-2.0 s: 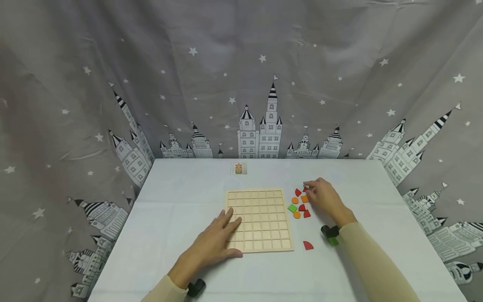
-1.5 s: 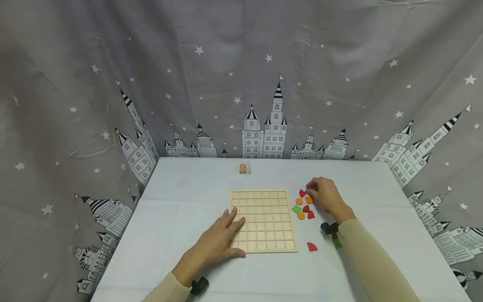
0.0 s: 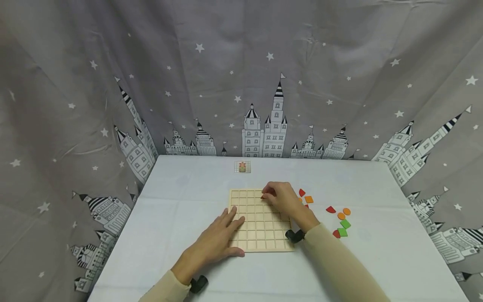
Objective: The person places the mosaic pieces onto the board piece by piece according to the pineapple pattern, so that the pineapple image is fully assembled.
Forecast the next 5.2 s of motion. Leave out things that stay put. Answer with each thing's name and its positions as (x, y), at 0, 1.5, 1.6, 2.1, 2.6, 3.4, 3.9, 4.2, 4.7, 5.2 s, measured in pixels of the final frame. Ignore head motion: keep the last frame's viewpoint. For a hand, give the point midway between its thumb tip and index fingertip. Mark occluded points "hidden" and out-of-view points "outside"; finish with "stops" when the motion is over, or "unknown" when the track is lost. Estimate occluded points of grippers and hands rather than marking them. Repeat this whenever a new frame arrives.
orange square piece: (309, 200) (309, 200) (309, 200) (308, 199) (308, 199) (309, 201) (305, 196) (295, 197) (278, 203) (265, 209)
right hand: (254, 194) (254, 201) (258, 200) (281, 195) (297, 199) (299, 202) (295, 197) (286, 198) (269, 204) (257, 209)

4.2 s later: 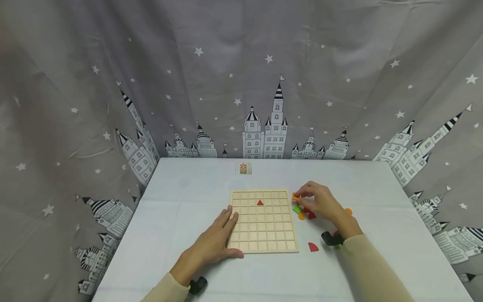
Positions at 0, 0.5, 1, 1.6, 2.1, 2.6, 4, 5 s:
orange square piece: (296, 198) (279, 203) (266, 210) (263, 210) stops
right hand: (287, 198) (270, 204) (258, 210) (254, 210) (252, 211) (252, 212) (287, 190) (291, 194)

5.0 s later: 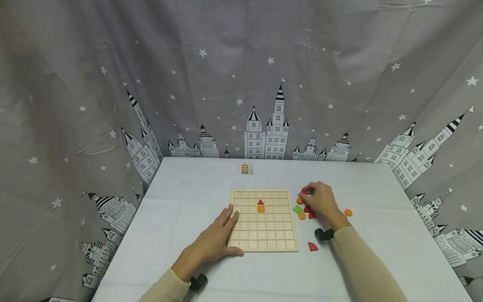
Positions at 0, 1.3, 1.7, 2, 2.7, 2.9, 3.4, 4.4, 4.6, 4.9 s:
red quarter-circle piece: (305, 192) (295, 193) (285, 198) (280, 202) (272, 209) stops
right hand: (291, 193) (283, 194) (274, 199) (269, 204) (262, 210) (262, 210) (259, 209) (261, 208) (265, 207) (274, 207)

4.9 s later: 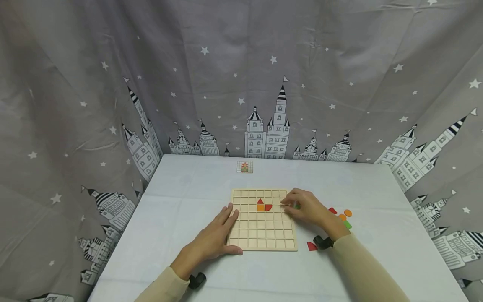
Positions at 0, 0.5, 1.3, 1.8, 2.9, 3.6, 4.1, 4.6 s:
red quarter-circle piece: hidden (306, 208) (306, 210) (306, 209) (302, 205) (279, 204) (260, 208) (254, 208)
right hand: (274, 207) (286, 211) (293, 212) (293, 211) (290, 206) (268, 207) (251, 209) (244, 210)

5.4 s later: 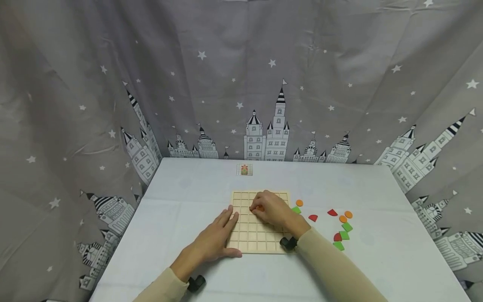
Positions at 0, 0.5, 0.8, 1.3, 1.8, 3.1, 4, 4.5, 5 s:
right hand: (243, 211) (243, 209) (243, 209) (249, 209) (262, 209) (294, 215) (296, 215) (291, 204) (290, 203)

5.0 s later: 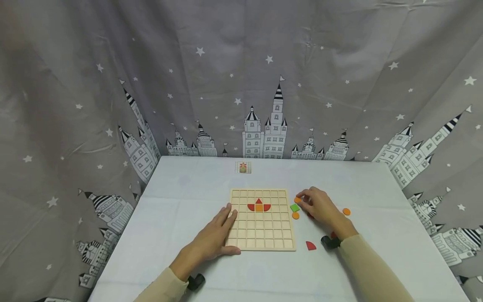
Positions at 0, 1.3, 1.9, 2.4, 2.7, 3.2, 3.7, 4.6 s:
orange circle piece: (298, 200) (266, 215) (260, 217) stops
right hand: (288, 200) (256, 215) (251, 218) (249, 217) (250, 217) (260, 214) (281, 212) (297, 216)

